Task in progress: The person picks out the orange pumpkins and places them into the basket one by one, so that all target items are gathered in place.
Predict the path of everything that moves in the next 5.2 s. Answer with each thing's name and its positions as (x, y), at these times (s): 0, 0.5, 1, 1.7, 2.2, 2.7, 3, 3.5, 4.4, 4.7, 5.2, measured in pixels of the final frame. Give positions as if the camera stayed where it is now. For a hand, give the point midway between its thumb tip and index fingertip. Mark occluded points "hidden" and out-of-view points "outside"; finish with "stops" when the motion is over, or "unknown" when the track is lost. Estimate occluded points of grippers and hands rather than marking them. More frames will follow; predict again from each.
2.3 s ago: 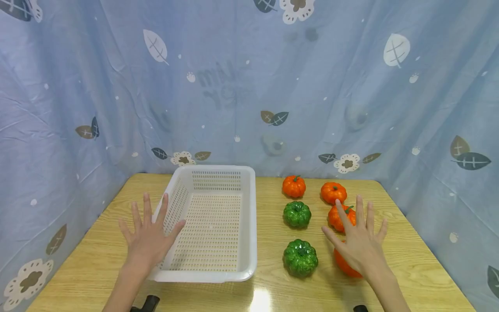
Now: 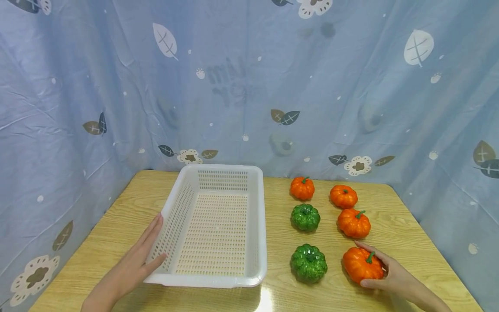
orange pumpkin: (363, 266) (366, 264) (361, 256) (342, 234) (318, 217) (299, 201) (287, 195) (276, 190) (254, 181) (245, 177) (231, 171)
right hand: (361, 261) (362, 258) (354, 249) (335, 229) (310, 212) (292, 196) (279, 191) (269, 186) (246, 177) (238, 173) (222, 166)

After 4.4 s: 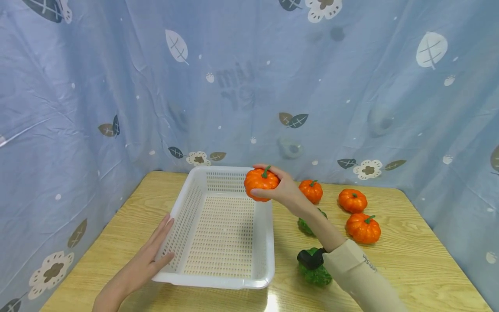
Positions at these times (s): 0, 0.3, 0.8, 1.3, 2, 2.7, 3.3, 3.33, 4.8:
orange pumpkin: (262, 184) (253, 180) (239, 173) (223, 164) (209, 166) (207, 178) (209, 186) (209, 186) (210, 198)
right hand: (253, 179) (246, 175) (231, 168) (214, 159) (200, 161) (199, 175) (201, 184) (201, 184) (203, 196)

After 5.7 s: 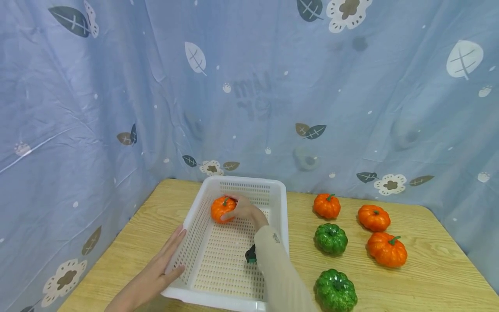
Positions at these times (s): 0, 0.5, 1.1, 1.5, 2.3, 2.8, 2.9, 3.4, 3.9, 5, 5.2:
right hand: (222, 207) (223, 207) (225, 206) (224, 205) (225, 200) (226, 186) (227, 182) (231, 169) (237, 160) (319, 204) (331, 215)

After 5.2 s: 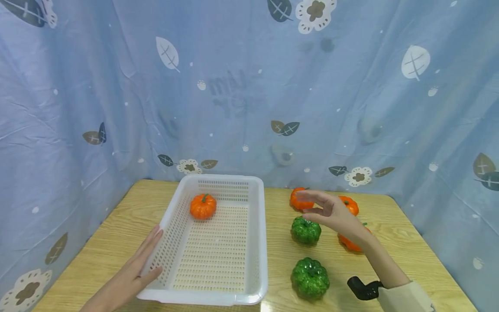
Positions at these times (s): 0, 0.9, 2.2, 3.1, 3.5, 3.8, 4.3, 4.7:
orange pumpkin: (356, 238) (356, 238) (355, 237) (353, 247) stops
right hand: (304, 206) (372, 245) (372, 230) (361, 237) (357, 240) (354, 242) (351, 248) (349, 246)

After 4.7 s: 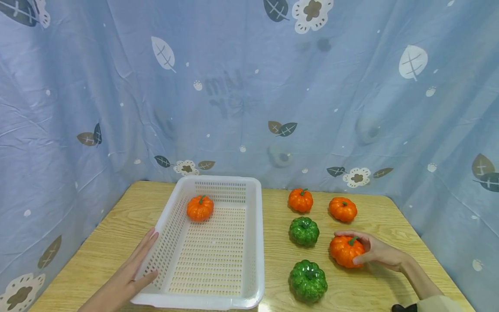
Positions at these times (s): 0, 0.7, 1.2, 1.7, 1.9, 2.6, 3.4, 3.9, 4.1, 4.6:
orange pumpkin: (348, 250) (344, 237) (337, 232) (326, 226) (318, 222) (301, 207) (273, 197) (261, 191) (254, 189) (245, 195)
right hand: (347, 248) (342, 234) (333, 227) (322, 220) (314, 216) (297, 201) (268, 193) (255, 186) (250, 184) (243, 192)

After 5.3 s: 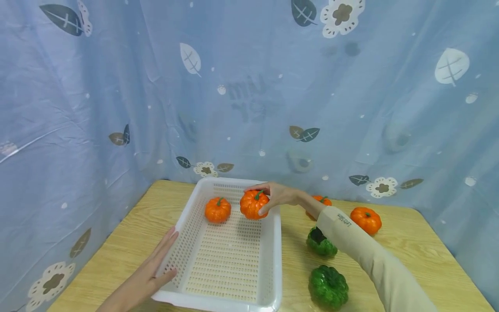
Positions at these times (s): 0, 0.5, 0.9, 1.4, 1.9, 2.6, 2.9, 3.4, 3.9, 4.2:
orange pumpkin: (255, 205) (248, 207) (248, 211) (247, 215) stops
right hand: (253, 203) (246, 207) (245, 211) (244, 214) (244, 217) (244, 218) (246, 217) stops

